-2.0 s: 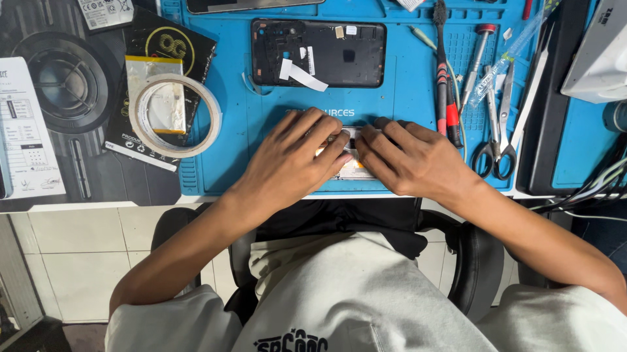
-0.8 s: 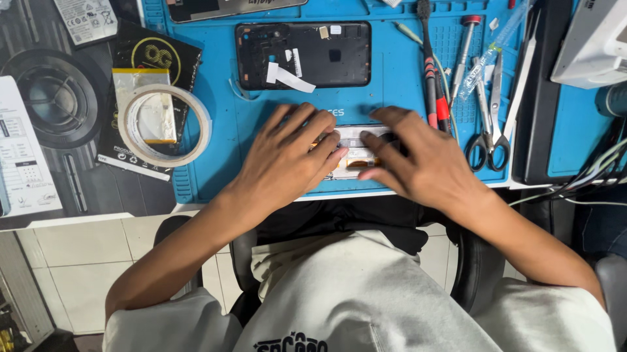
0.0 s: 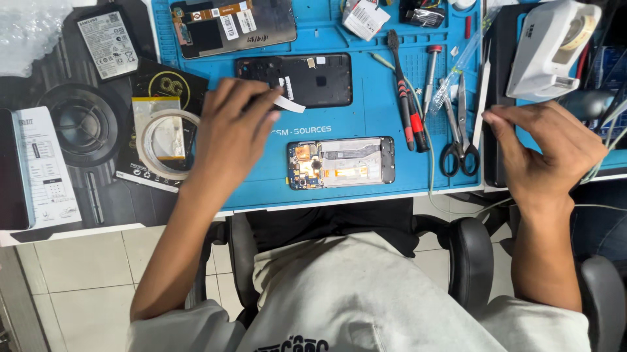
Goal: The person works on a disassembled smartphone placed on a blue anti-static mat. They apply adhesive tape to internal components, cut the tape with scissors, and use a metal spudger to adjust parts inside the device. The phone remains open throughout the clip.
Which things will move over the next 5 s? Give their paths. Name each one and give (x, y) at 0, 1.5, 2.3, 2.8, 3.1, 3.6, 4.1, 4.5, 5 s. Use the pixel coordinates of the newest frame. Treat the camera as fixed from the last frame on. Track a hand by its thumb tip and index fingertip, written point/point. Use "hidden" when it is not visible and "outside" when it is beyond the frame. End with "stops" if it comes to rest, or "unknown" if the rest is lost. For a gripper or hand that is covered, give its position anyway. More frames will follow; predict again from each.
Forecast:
roll of white double-sided tape: (172, 144) (191, 147) (252, 164) (257, 147) (255, 148) (260, 147) stops
black-handled scissors: (459, 137) (459, 137) (459, 137) (459, 137) (455, 138) (504, 169) (343, 166) (325, 160) (322, 159)
left hand: (278, 120)/(281, 94) (233, 154)/(191, 117) (239, 182)/(228, 174) (254, 160)/(249, 158) (255, 165)/(247, 159) (253, 172)/(251, 166) (249, 160)/(245, 151) stops
right hand: (491, 111)/(502, 111) (424, 114)/(431, 94) (471, 114)/(482, 99) (464, 161)/(470, 133) (446, 166)/(464, 131) (519, 197)/(515, 161) (381, 188)/(343, 154) (365, 185)/(331, 152) (357, 181)/(323, 151)

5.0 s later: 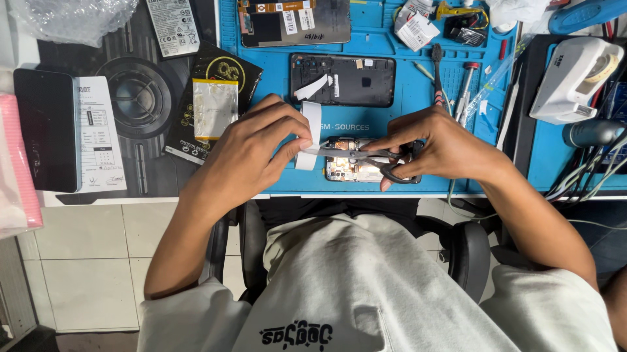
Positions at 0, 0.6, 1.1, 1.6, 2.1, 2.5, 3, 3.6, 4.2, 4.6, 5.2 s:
roll of white double-sided tape: (309, 136) (306, 139) (282, 156) (265, 153) stops
black-handled scissors: (361, 155) (358, 155) (349, 163) (497, 134) (500, 131) (494, 124) stops
left hand: (302, 145)/(300, 140) (299, 145)/(297, 141) (279, 117)/(275, 116) (348, 141)/(342, 135) (392, 136)/(389, 135) (389, 135)/(387, 134) (390, 137)/(387, 136) (391, 142)/(387, 136) (392, 142)/(388, 136) (394, 142)/(391, 136) (390, 136)/(391, 128)
right hand: (391, 180)/(364, 148) (389, 173)/(362, 146) (378, 195)/(351, 145) (467, 172)/(492, 120) (464, 168)/(489, 125) (457, 166)/(482, 120) stops

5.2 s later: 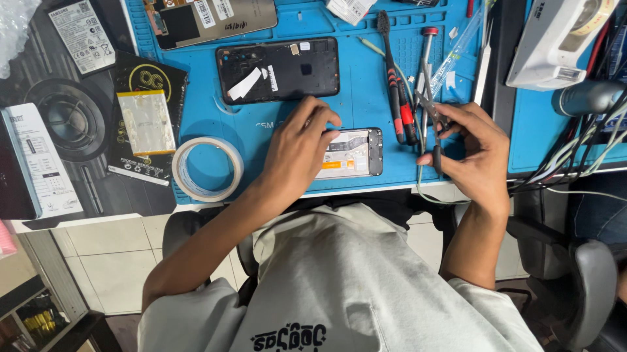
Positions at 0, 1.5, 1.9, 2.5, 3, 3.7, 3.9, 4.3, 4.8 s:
roll of white double-sided tape: (208, 169) (218, 173) (246, 190) (223, 206) (219, 213) (217, 169) (218, 175) stops
black-handled scissors: (434, 117) (432, 121) (372, 162) (268, 240) (250, 218) (272, 204) (310, 210) (393, 187) (364, 200)
left hand: (335, 135)/(332, 127) (237, 201)/(212, 146) (266, 224)/(218, 164) (177, 223)/(162, 175) (187, 228)/(188, 215) (191, 170)/(177, 170) (200, 167)/(188, 169) (200, 163)/(184, 164) (195, 161)/(182, 163)
right hand: (414, 160)/(437, 105) (414, 156)/(436, 106) (361, 202)/(365, 150) (254, 241)/(234, 213) (228, 223)/(212, 200) (231, 214)/(238, 179) (272, 222)/(283, 179) (361, 194)/(353, 162) (357, 208)/(336, 154)

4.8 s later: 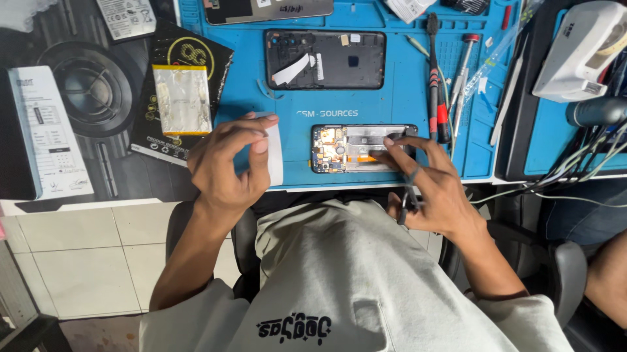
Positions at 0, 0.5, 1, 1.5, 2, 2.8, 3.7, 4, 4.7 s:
roll of white double-sided tape: (269, 150) (270, 150) (268, 150) (270, 150) (273, 150) (263, 156) (266, 163) stops
black-handled scissors: (409, 186) (404, 183) (429, 175) (398, 182) (421, 175) (386, 148) (338, 136) stops
left hand: (263, 130)/(254, 130) (266, 129)/(254, 129) (262, 130)/(250, 128) (264, 127)/(252, 128) (269, 127)/(259, 127) (253, 146)/(241, 144) (254, 146)/(249, 136) (255, 145)/(248, 137) (253, 144)/(244, 139)
right hand: (396, 194)/(390, 138) (392, 193)/(388, 136) (399, 192)/(405, 130) (388, 192)/(383, 136) (398, 193)/(402, 130) (441, 171)/(399, 126) (389, 157)/(350, 120) (390, 152)/(354, 117) (390, 157)/(354, 119)

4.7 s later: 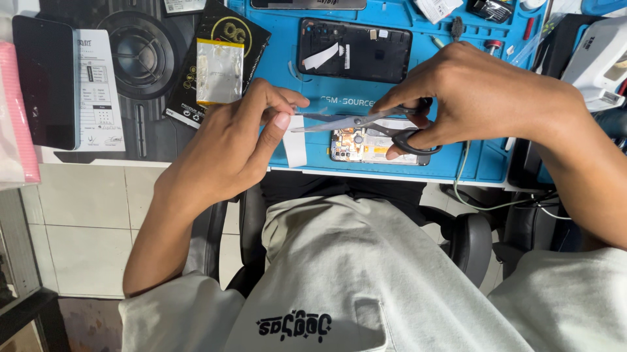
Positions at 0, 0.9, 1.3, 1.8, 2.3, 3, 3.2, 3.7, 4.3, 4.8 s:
roll of white double-sided tape: (293, 135) (294, 136) (294, 135) (295, 134) (294, 135) (292, 136) (295, 136) (295, 126) (259, 102) (296, 94)
black-handled scissors: (363, 122) (357, 127) (353, 119) (353, 120) (352, 121) (350, 117) (355, 125) (359, 98) (416, 121) (463, 117)
small cut strip of white tape: hidden hidden hidden hidden hidden hidden hidden (272, 83) (200, 46) (314, 41)
left hand: (286, 114)/(278, 110) (286, 114)/(276, 110) (285, 117)/(275, 113) (286, 117)/(276, 115) (285, 118)/(275, 114) (284, 115)/(274, 111) (276, 116)/(269, 114) (291, 132)/(260, 77) (239, 95)/(195, 48) (307, 87)/(309, 39)
right hand: (407, 148)/(377, 109) (399, 149)/(363, 116) (402, 140)/(367, 109) (402, 140)/(367, 109) (399, 140)/(364, 110) (402, 135)/(366, 97) (402, 151)/(362, 95) (385, 137)/(357, 69) (400, 172)/(411, 101) (430, 173)/(452, 105)

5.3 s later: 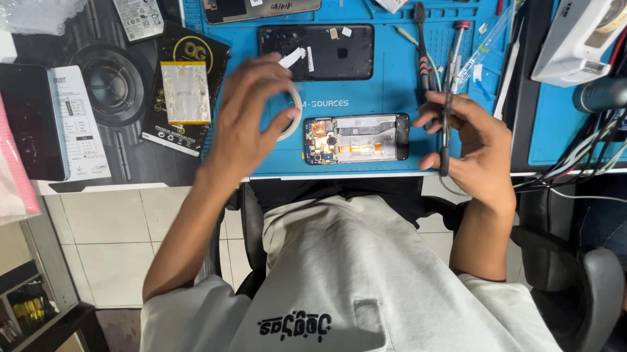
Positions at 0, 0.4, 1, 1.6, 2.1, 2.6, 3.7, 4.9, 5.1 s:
roll of white double-sided tape: (269, 109) (270, 103) (270, 103) (270, 103) (270, 103) (270, 103) (274, 101) (227, 145) (226, 145)
black-handled scissors: (447, 112) (456, 130) (446, 125) (446, 123) (444, 120) (442, 119) (427, 123) (301, 117) (299, 117)
left hand: (300, 112)/(288, 89) (351, 156)/(348, 153) (346, 155)/(346, 153) (347, 158)/(344, 154) (348, 148)/(340, 122) (346, 151)/(342, 131) (305, 100)/(262, 71) (232, 173)/(217, 115) (231, 174)/(217, 115)
right hand: (418, 167)/(430, 95) (426, 170)/(438, 110) (418, 168)/(429, 107) (420, 169)/(430, 108) (417, 168)/(429, 107) (415, 168)/(427, 106) (403, 168)/(416, 102) (330, 147)/(298, 115) (326, 150)/(296, 117)

